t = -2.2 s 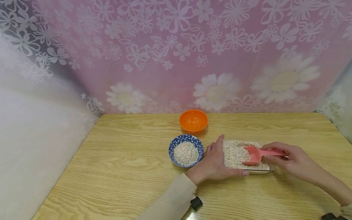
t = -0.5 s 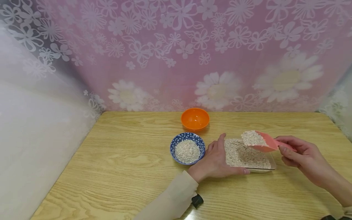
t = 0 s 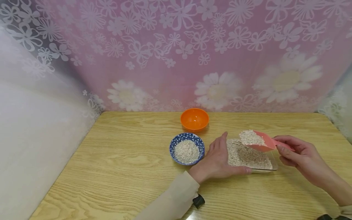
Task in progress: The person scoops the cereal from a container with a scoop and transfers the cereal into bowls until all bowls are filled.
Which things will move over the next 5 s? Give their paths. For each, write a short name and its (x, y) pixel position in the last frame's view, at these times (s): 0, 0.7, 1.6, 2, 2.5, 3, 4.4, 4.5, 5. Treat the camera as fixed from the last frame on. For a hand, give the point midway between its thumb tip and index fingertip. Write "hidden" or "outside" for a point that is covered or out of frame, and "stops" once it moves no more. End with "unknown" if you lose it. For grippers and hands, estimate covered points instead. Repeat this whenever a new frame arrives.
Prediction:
pink plastic scoop: (265, 141) (258, 137) (237, 134) (224, 134) (209, 138) (202, 137) (206, 137) (209, 135) (237, 134)
left hand: (242, 147) (226, 142) (189, 143) (189, 147) (189, 147) (189, 147) (189, 145) (189, 143) (201, 139)
right hand: (279, 144) (270, 139) (250, 135) (237, 135) (220, 138) (211, 136) (218, 138) (222, 137) (250, 135)

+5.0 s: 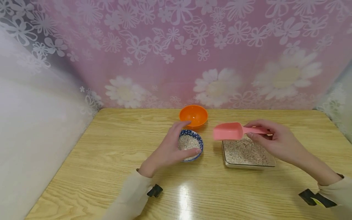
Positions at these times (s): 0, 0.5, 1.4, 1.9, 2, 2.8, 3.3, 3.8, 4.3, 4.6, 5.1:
pink plastic scoop: (237, 131) (262, 134) (273, 140) (272, 140) (272, 140) (262, 148) (255, 149) (257, 149) (259, 150) (262, 146) (269, 139)
left hand: (200, 136) (221, 141) (242, 147) (242, 145) (241, 145) (240, 145) (240, 145) (240, 145) (240, 145) (239, 142) (206, 133)
right hand: (249, 132) (275, 134) (284, 138) (279, 138) (278, 139) (272, 148) (264, 150) (267, 150) (268, 151) (274, 147) (281, 142)

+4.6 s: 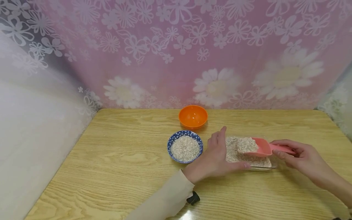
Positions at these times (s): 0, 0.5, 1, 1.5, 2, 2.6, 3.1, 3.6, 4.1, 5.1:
pink plastic scoop: (262, 147) (270, 140) (257, 133) (233, 131) (214, 130) (198, 136) (205, 135) (199, 139) (200, 137) (235, 132)
blue and white patterned bowl: (185, 147) (185, 147) (185, 147) (186, 147) (186, 147) (186, 147) (186, 147) (186, 147) (186, 146) (176, 141)
left hand: (239, 143) (206, 134) (186, 140) (187, 145) (187, 145) (187, 145) (187, 145) (187, 145) (189, 146) (179, 141)
right hand: (275, 148) (282, 143) (269, 136) (246, 132) (225, 131) (207, 135) (211, 134) (206, 140) (211, 139) (248, 132)

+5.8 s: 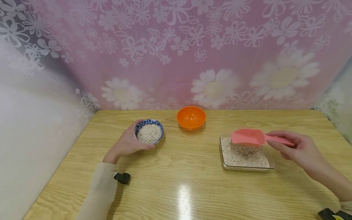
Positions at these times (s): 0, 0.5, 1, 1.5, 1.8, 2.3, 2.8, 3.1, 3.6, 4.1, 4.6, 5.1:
pink plastic scoop: (257, 138) (249, 151) (256, 152) (256, 153) (256, 153) (256, 153) (256, 153) (256, 153) (258, 153) (261, 150) (269, 144) (271, 144)
orange plastic bowl: (191, 118) (191, 118) (191, 118) (191, 118) (191, 117) (192, 117) (194, 124) (194, 135) (189, 149) stops
left hand: (153, 132) (151, 119) (184, 114) (194, 115) (194, 116) (195, 116) (197, 123) (196, 133) (191, 148) (190, 148) (216, 141) (241, 142)
right hand: (270, 139) (263, 150) (269, 151) (269, 152) (269, 152) (269, 151) (269, 151) (269, 151) (271, 151) (274, 149) (283, 143) (281, 143)

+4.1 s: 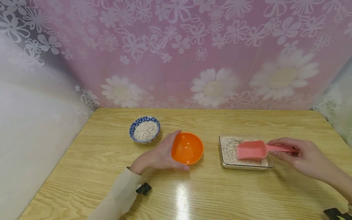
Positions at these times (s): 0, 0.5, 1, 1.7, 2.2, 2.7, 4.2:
pink plastic scoop: (260, 149) (268, 143) (270, 144) (272, 144) (266, 150) (260, 150) (259, 149)
left hand: (189, 146) (216, 140) (240, 141) (240, 146) unknown
right hand: (273, 148) (282, 143) (280, 142) (278, 141) (269, 147) (269, 150) (271, 151)

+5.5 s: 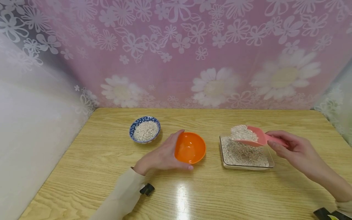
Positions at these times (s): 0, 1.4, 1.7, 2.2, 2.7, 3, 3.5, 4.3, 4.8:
pink plastic scoop: (257, 137) (208, 139) (207, 139) (210, 134) (217, 135) (234, 135) (244, 136) (261, 146) (269, 142)
left hand: (191, 147) (196, 146) (197, 146) (195, 145) (193, 143) (200, 137) (219, 140) (243, 145) (240, 145)
right hand: (269, 140) (218, 139) (215, 138) (219, 135) (229, 136) (246, 136) (256, 139) (272, 144) (279, 141)

